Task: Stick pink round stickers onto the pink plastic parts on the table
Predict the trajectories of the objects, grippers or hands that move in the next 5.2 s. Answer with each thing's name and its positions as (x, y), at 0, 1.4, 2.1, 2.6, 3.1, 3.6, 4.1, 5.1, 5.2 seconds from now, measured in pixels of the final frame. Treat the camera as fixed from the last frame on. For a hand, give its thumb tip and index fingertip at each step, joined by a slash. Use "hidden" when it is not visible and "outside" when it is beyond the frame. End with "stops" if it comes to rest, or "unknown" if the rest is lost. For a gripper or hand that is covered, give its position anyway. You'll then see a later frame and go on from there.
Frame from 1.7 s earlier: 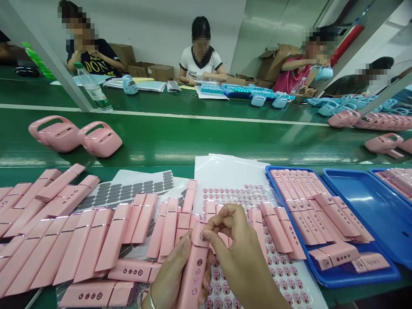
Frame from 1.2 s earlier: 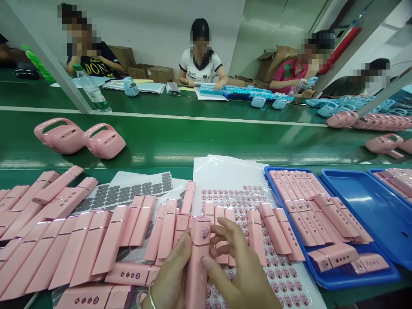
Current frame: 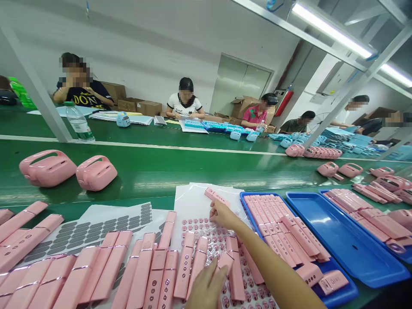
pink plastic stick with buttons: hidden (193, 288) (194, 274) (208, 211) (189, 240) (185, 253) (183, 256) stops
round pink sticker: hidden (201, 258) (198, 258) (202, 207) (191, 242) (190, 250) hidden hidden hidden
right hand: (206, 210)/(206, 209) (208, 253)/(211, 240) (210, 250)/(210, 239) (210, 223)/(206, 206) (195, 260)/(197, 235) (190, 269)/(195, 245) (187, 272)/(195, 249) (185, 275)/(194, 247) (185, 276)/(194, 248)

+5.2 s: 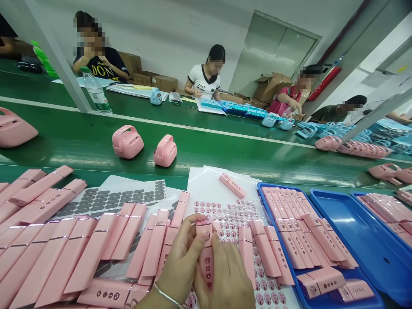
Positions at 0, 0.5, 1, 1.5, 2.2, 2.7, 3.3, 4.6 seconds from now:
pink plastic stick with buttons: (206, 257) (223, 185) (231, 188) stops
pink plastic stick with buttons: (212, 247) (212, 247) (215, 239) (193, 268) (203, 268) (203, 269) (201, 267) (228, 207)
round pink sticker: hidden hidden hidden hidden (208, 237) (208, 239) (208, 239) (218, 194)
left hand: (206, 226)/(205, 219) (209, 272)/(216, 248) (206, 254)/(213, 231) (194, 243)/(199, 252) (197, 256)/(192, 236) (201, 258)/(193, 237) (201, 259)/(195, 238) (218, 262)/(208, 224)
right hand: (198, 259)/(209, 234) (224, 187)/(224, 182) (214, 201)/(215, 196) (213, 198)/(213, 195) (214, 231)/(223, 221) (216, 233)/(220, 225) (215, 235)/(218, 228) (214, 207)/(218, 196)

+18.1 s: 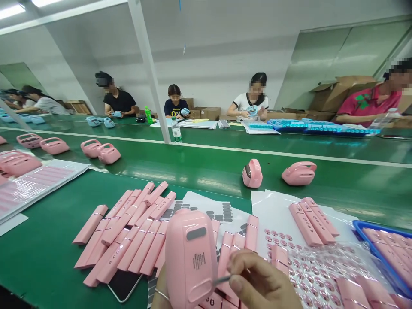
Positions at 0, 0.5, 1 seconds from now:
left hand: (182, 234)/(191, 228) (185, 254)/(189, 241) (192, 280)/(191, 246)

